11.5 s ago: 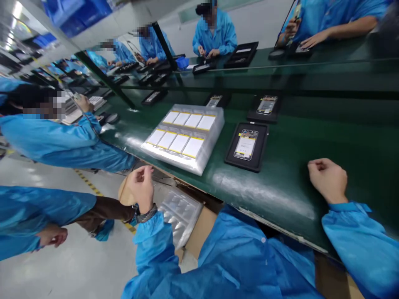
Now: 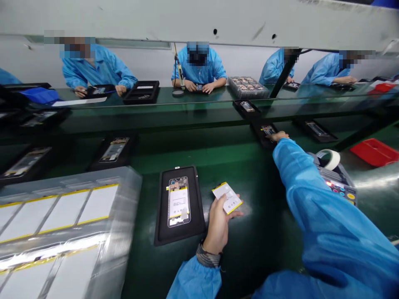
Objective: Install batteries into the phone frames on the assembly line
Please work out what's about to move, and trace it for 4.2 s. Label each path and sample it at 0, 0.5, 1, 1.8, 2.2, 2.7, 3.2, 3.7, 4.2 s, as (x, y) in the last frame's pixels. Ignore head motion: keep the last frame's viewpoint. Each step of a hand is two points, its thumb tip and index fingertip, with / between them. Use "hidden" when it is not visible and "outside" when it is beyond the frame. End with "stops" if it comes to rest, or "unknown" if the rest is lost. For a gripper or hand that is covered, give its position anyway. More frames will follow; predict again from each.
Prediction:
open phone frame: hidden (265, 131) (258, 146) (233, 198) (236, 196) (241, 197) (242, 197) (237, 196) (238, 198)
white battery with yellow edges: (227, 198) (230, 198) (228, 193) (231, 195) (232, 196) (238, 197) (239, 196) (234, 195) (235, 196)
left hand: (226, 194)/(229, 192) (229, 195)/(231, 191) (229, 196)/(229, 187) (234, 199)/(227, 191) (228, 196)/(221, 185) (236, 197)/(230, 197) (243, 203)/(231, 195) (238, 200)/(227, 191) (240, 200)/(227, 195)

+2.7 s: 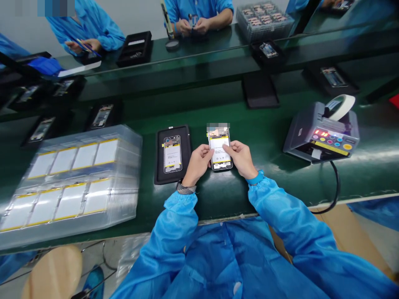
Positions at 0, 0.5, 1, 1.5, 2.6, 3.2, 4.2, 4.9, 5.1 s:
open phone frame: (220, 149) (220, 148) (216, 147) (216, 148) (219, 158) stops
white battery with yellow edges: (220, 150) (220, 149) (216, 147) (216, 149) (219, 161) stops
right hand: (223, 145)/(226, 149) (224, 145)/(228, 149) (220, 153)/(223, 151) (221, 151)/(221, 145) stops

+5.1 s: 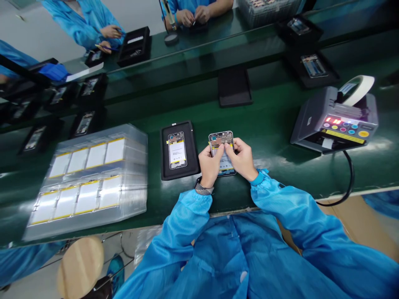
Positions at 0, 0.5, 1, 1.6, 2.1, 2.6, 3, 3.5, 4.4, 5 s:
open phone frame: (223, 154) (223, 154) (224, 153) (237, 147) (229, 145) stops
white battery with yellow edges: (224, 158) (224, 159) (225, 157) (237, 149) (229, 145) stops
small piece of white tape: (327, 144) (327, 144) (327, 144) (327, 144) (327, 144) (327, 144) (326, 145) (243, 156) (239, 159) (239, 158)
left hand: (223, 145)/(223, 143) (223, 146)/(222, 144) (223, 144)/(224, 142) (240, 154)/(237, 148) (231, 148)/(229, 144) stops
right hand: (225, 144)/(225, 147) (225, 146)/(225, 148) (226, 143)/(227, 147) (239, 130)/(240, 136) (340, 145)/(339, 152) (327, 141)/(329, 150) (327, 146)/(330, 151) (243, 157)/(248, 161) (238, 157)/(243, 161) (237, 157)/(242, 161)

